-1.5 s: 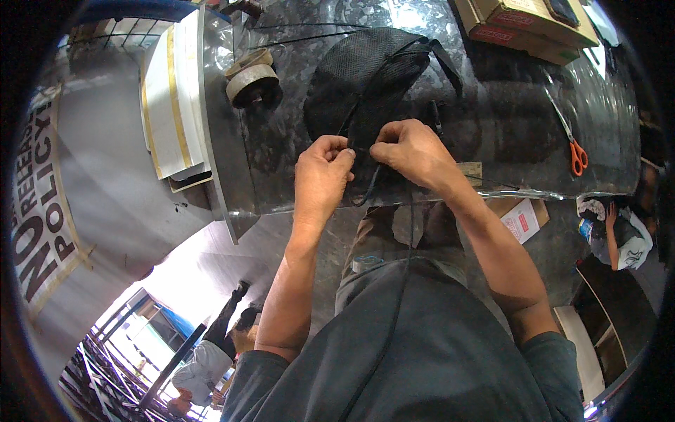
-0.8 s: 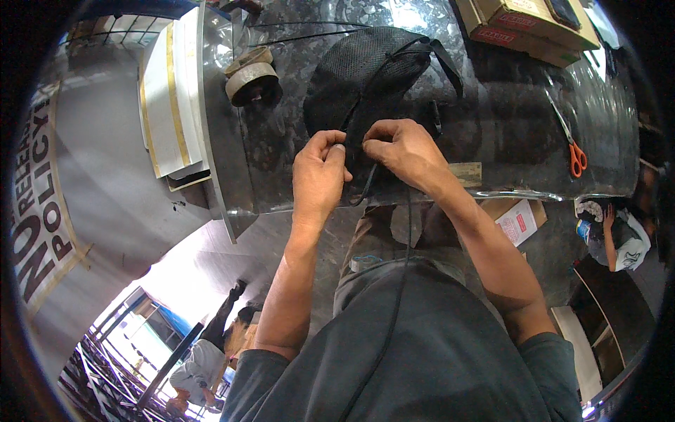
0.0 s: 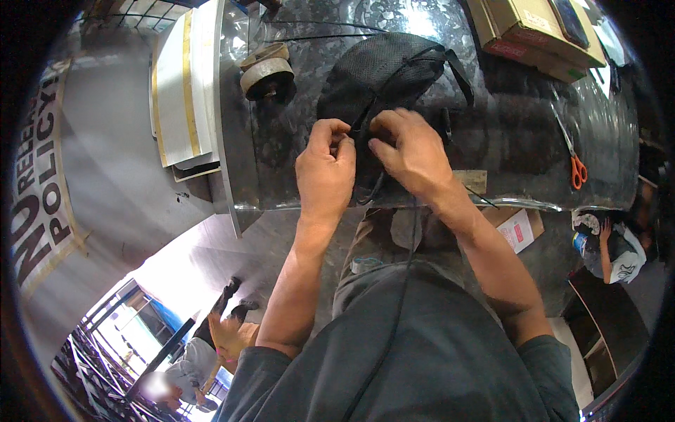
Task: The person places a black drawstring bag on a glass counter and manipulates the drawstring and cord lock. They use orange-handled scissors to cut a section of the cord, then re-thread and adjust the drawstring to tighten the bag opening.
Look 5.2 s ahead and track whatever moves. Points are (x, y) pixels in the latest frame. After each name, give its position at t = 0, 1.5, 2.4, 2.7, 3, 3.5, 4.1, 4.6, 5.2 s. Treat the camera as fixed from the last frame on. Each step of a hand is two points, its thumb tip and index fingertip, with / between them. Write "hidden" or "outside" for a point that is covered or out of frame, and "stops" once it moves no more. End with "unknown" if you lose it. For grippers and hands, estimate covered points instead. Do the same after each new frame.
black mesh drawstring bag: (380, 93) (371, 97) (370, 96) stops
thin black zip tie: (360, 132) (350, 126) (348, 126) (350, 126) (348, 125) (349, 125) (348, 123) (357, 120) (360, 134)
left hand: (347, 137)/(344, 127) (336, 127)/(334, 122) (341, 133)/(339, 118) (341, 132)/(339, 120) (337, 132)/(337, 120) (339, 132)/(339, 118) (338, 128)/(338, 121) (293, 101)/(297, 100) (289, 102)/(298, 96)
right hand: (376, 140)/(375, 127) (367, 138)/(371, 135) (356, 129)/(358, 128) (359, 131)/(360, 129) (357, 130)/(361, 130) (358, 127)/(360, 128) (356, 128)/(359, 133) (461, 164)/(465, 140) (431, 187)/(436, 180)

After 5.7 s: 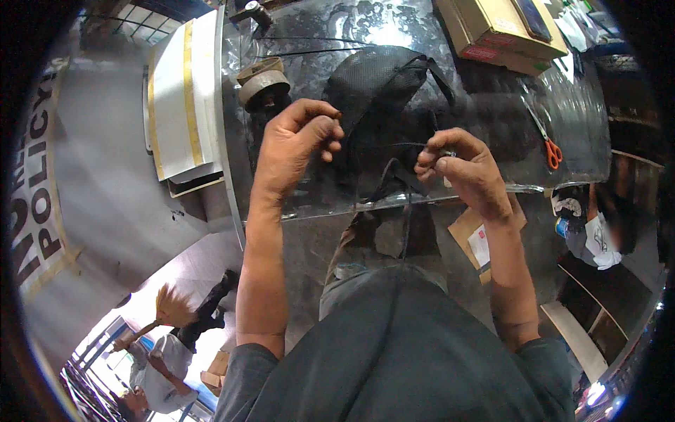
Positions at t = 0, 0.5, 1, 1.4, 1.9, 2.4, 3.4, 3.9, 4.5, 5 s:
thin black zip tie: (388, 145) (358, 144) (349, 154) (348, 146) (355, 143) (354, 147) (304, 134) (244, 137) (314, 137) (273, 126)
left hand: (328, 118)/(334, 116) (360, 137)/(360, 141) (356, 151)/(356, 155) (355, 149)/(355, 152) (365, 143)/(366, 138) (357, 147)/(355, 136) (351, 140)/(346, 125) (342, 144)/(342, 134) (329, 139)/(329, 138) (331, 133)/(331, 133)
right hand: (440, 158)/(430, 146) (386, 148)/(376, 143) (369, 153)/(365, 153) (367, 141)/(366, 144) (378, 147)/(375, 148) (390, 141)/(386, 146) (311, 110)/(315, 121) (335, 129)/(334, 98) (549, 158)/(549, 141) (546, 161)/(550, 147)

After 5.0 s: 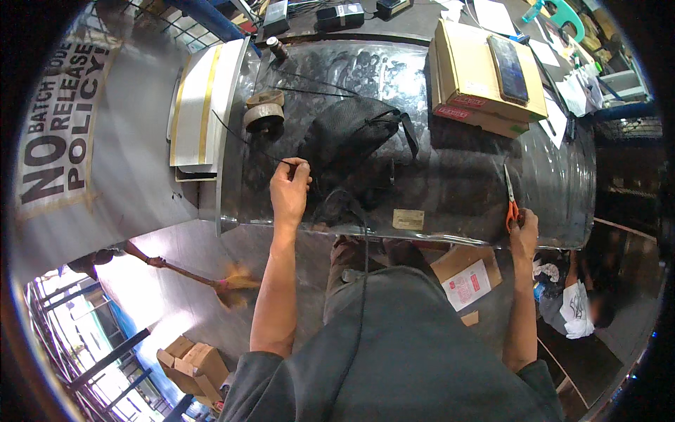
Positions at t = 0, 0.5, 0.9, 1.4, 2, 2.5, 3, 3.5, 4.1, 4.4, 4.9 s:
thin black zip tie: (258, 150) (253, 141) (242, 137) (242, 137) (249, 141) (258, 141) (338, 107) (401, 89) (408, 91) (408, 91) hidden
orange-handled scissors: (512, 200) (511, 204) (448, 216) (385, 187) (342, 169) (334, 168) (449, 185) (502, 177) (501, 170) hidden hidden
left hand: (306, 164)/(307, 164) (296, 169)/(295, 167) (438, 203)/(430, 191) (350, 177)/(344, 177) (302, 161)/(302, 158) (301, 162)/(303, 160) (324, 171)/(323, 158) (391, 132)/(384, 121) (358, 291)/(361, 279) (403, 302)/(418, 257) (328, 364)/(299, 319)
right hand: (513, 221)/(519, 209) (513, 225)/(515, 209) (459, 236)/(454, 210) (410, 217)/(399, 187) (378, 178)/(366, 155) (363, 176)/(357, 159) (458, 208)/(456, 184) (503, 192)/(509, 183) (502, 187)/(505, 173) (456, 180)/(454, 152) (375, 145)/(357, 123)

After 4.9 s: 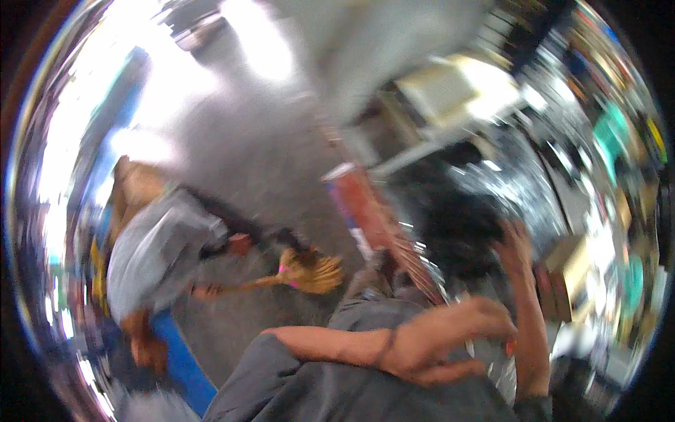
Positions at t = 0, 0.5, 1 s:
black mesh drawstring bag: (460, 230) (483, 221) (479, 240)
left hand: (478, 367)/(509, 329) (442, 379)/(413, 336) outside/(163, 415)
right hand: (496, 243)/(503, 220) (513, 221)/(512, 209) (509, 246)/(506, 229)

